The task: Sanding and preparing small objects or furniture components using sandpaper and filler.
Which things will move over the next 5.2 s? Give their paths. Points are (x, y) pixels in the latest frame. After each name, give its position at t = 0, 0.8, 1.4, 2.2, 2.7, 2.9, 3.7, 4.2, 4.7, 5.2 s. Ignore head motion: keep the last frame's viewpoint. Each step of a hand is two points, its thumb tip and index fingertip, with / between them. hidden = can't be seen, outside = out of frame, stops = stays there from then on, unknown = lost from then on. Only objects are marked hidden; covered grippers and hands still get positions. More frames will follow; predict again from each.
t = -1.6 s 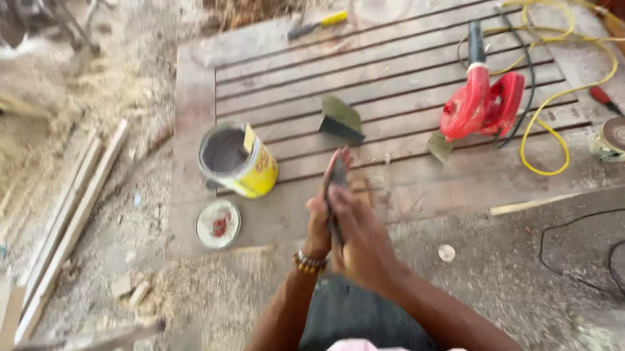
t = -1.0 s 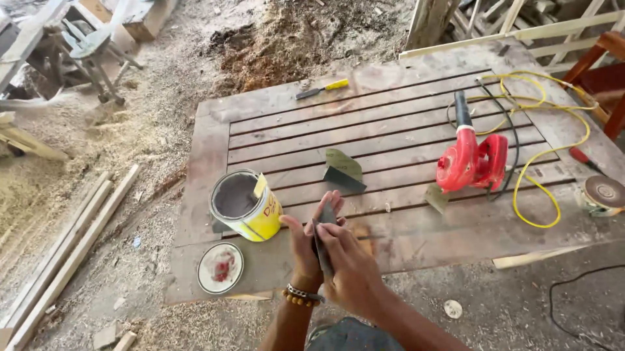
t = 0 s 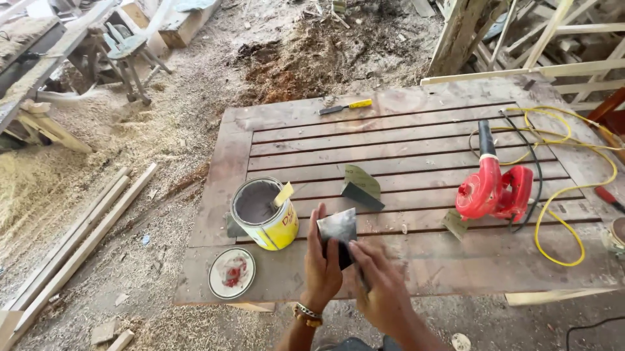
small dark metal scraper: (338, 232) (347, 211) (365, 249) (345, 233) (345, 223) (344, 230) (345, 231) (324, 227) (340, 221) (343, 256)
large grey metal scraper: (360, 275) (359, 263) (391, 215) (333, 293) (348, 268) (347, 295) (338, 263) (327, 295) (344, 263) (396, 236)
left hand: (337, 240)/(324, 209) (333, 252)/(355, 191) (356, 234)/(356, 207) (298, 229)/(358, 199) (321, 234)/(348, 196) (302, 220)/(354, 194) (300, 232)/(357, 206) (299, 226)/(332, 189) (321, 240)/(344, 195) (320, 236)/(325, 230)
right hand: (355, 269)/(356, 240) (347, 268)/(355, 233) (384, 227)/(385, 207) (346, 274)/(346, 236) (348, 271)/(350, 235) (350, 306)/(340, 260) (343, 257)/(343, 224) (342, 289)/(340, 243) (343, 283)/(343, 235) (398, 231)/(401, 216)

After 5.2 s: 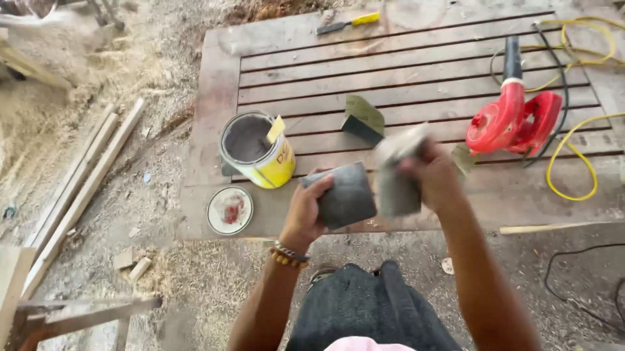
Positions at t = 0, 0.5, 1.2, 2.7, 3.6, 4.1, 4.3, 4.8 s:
small dark metal scraper: (342, 196) (359, 230) (412, 199) hidden (335, 222) (311, 213) (341, 176) (333, 218)
large grey metal scraper: (400, 174) (392, 205) (340, 190) (339, 178) (321, 174) (337, 159) (326, 198) (325, 203)
left hand: (316, 176)/(322, 169) (355, 190)/(364, 197) (331, 182)/(329, 173) (319, 204)/(347, 159) (269, 170)/(322, 153) (284, 163)/(351, 140) (297, 169)/(351, 151) (310, 178)/(343, 154)
right hand: (403, 169)/(407, 152) (407, 189)/(406, 178) (411, 203)/(411, 189) (341, 215)/(343, 184) (340, 233)/(326, 198) (328, 217)/(320, 183) (334, 210)/(331, 171) (338, 220)/(331, 184)

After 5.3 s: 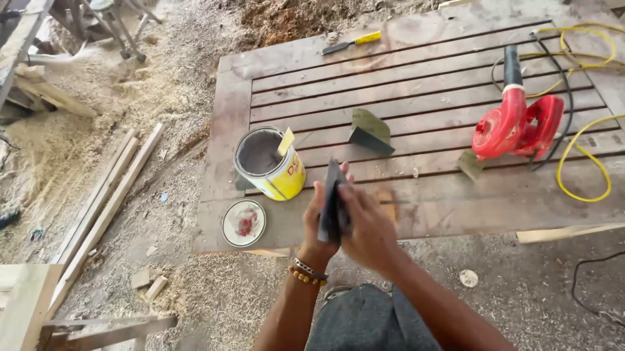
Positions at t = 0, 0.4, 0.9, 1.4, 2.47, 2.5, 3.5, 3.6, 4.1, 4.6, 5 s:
small dark metal scraper: (343, 210) (330, 254) (350, 189) (375, 216) (440, 173) (432, 170) (450, 219) (448, 225) (492, 291) (403, 312) (423, 288)
large grey metal scraper: (330, 202) (331, 203) (344, 227) (324, 186) (352, 224) (363, 217) (372, 226) (367, 221) (374, 235) (303, 216) (339, 263)
left hand: (306, 184)/(338, 166) (314, 189)/(338, 167) (331, 197)/(354, 184) (306, 190)/(311, 187) (347, 230)/(355, 211) (348, 232)/(358, 211) (364, 221)/(353, 216) (360, 216)/(352, 212) (355, 219)/(368, 221) (285, 218)/(292, 211) (330, 245)/(336, 240)
right hand: (340, 235)/(335, 198) (343, 247)/(334, 210) (355, 206)/(347, 180) (369, 219)/(373, 194) (439, 167)/(438, 161) (432, 173)/(431, 170) (470, 236)/(467, 226) (469, 247)/(468, 233) (482, 246)/(454, 249) (397, 277)/(394, 283) (440, 272)/(438, 270)

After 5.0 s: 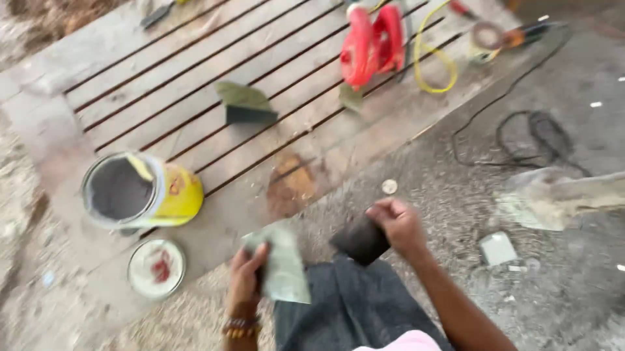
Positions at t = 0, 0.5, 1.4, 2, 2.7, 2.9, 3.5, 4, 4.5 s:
small dark metal scraper: (361, 240) (372, 183) (196, 260) (193, 208) (161, 194) (111, 180) (68, 211) (129, 204) (260, 214)
large grey metal scraper: (279, 261) (354, 227) (174, 303) (118, 289) (90, 261) (97, 242) (97, 214) (91, 221) outside
flat wooden stirring stick: (141, 168) (141, 168) (141, 168) (141, 168) (125, 164) (70, 140) (52, 131) (121, 140) (234, 119)
left hand: (261, 250)/(265, 240) (347, 205)/(351, 191) (151, 280)/(175, 259) (94, 286)/(116, 264) (69, 270)/(91, 255) (83, 248)/(99, 240) (80, 216)/(81, 214) (76, 228)/(82, 220) outside
right hand: (369, 219)/(367, 217) (396, 180)/(387, 167) (187, 254)/(179, 250) (192, 207)/(185, 200) (112, 164)/(127, 160) (43, 155)/(63, 150) outside/(22, 161) (53, 165)/(86, 161) (255, 191)/(247, 196)

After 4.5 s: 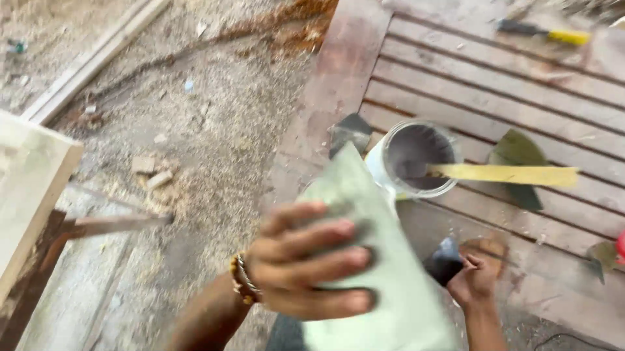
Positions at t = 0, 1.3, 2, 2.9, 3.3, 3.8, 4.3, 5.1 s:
small dark metal scraper: (444, 261) (351, 218) (349, 228) outside outside outside outside outside
large grey metal scraper: (371, 263) (247, 263) (268, 251) outside outside outside outside outside
left hand: (344, 287)/(359, 271) (223, 260)/(240, 246) (250, 253)/(269, 241) outside outside outside outside outside
right hand: (464, 244)/(449, 237) (357, 236)/(343, 214) (361, 238)/(344, 222) outside outside outside outside outside

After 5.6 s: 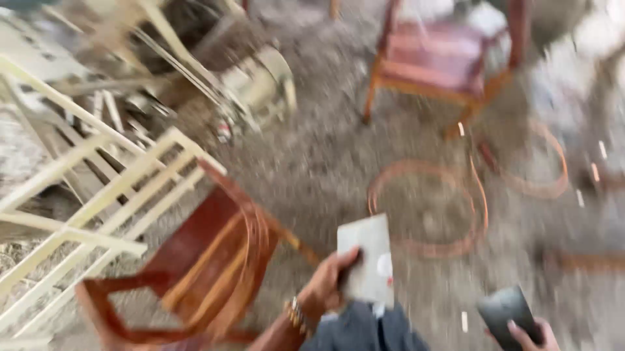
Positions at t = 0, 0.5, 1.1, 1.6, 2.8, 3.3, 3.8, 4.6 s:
small dark metal scraper: (509, 317) (372, 72) (397, 20) outside outside outside outside outside
large grey metal scraper: (365, 260) (297, 87) outside outside hidden outside outside outside
left hand: (352, 259)/(368, 265) (291, 87)/(311, 88) outside outside unknown
right hand: (500, 311)/(507, 304) (378, 76)/(377, 72) (397, 13)/(399, 10) outside outside outside outside outside

